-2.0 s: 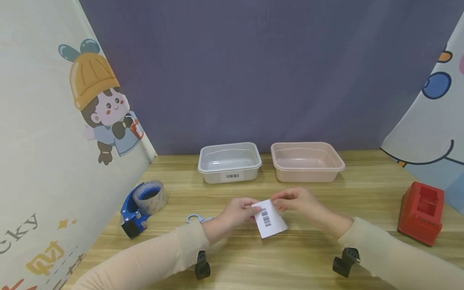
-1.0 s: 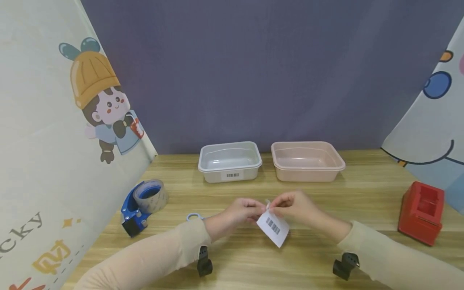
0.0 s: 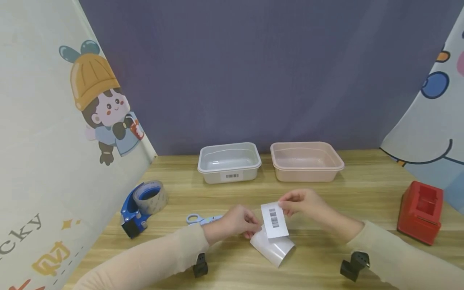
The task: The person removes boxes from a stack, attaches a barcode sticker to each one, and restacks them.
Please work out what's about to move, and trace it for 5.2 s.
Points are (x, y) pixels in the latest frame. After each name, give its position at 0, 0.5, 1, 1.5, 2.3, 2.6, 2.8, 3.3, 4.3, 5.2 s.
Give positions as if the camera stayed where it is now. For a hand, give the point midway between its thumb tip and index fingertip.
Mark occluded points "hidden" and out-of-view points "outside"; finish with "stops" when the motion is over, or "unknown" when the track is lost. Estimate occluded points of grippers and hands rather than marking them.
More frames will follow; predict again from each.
white barcode sticker: (275, 220) (278, 200) (286, 186) (294, 178) (314, 168) (317, 170) (315, 175) (316, 175) (311, 179) (309, 178)
left hand: (263, 232) (266, 215) (276, 194) (284, 178) (305, 168) (307, 169) (306, 175) (309, 176) (303, 179) (302, 178)
right hand: (282, 205) (292, 194) (301, 188) (310, 186) (330, 167) (332, 169) (330, 175) (331, 176) (325, 178) (322, 176)

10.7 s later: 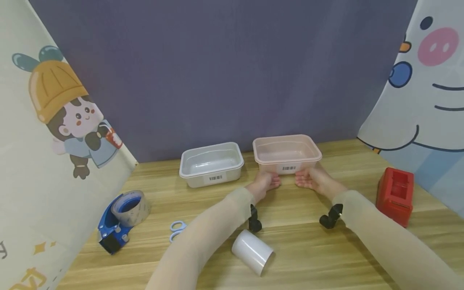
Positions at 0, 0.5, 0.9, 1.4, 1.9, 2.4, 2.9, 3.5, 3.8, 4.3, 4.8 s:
left hand: (280, 177) (276, 174) (271, 174) (256, 172) (223, 167) (191, 160) (179, 165) (182, 169) stops
right hand: (302, 175) (305, 172) (300, 170) (295, 162) (300, 151) (309, 143) (319, 140) (323, 152) stops

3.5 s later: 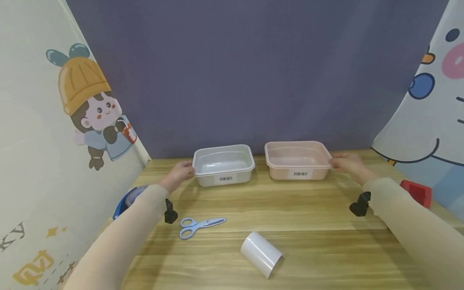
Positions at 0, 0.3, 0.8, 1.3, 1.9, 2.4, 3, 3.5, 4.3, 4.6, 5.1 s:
white barcode sticker: (300, 174) (300, 174) (300, 174) (300, 174) (291, 163) (272, 155) (243, 154) (229, 157) (221, 164) (221, 167) (222, 170)
pink plastic box: (299, 160) (299, 160) (299, 161) (300, 161) (292, 152) (272, 144) (242, 142) (228, 144) (221, 151) (220, 153) (222, 157)
right hand: (336, 160) (334, 163) (334, 164) (336, 163) (329, 154) (309, 144) (279, 141) (264, 144) (254, 151) (255, 153) (255, 158)

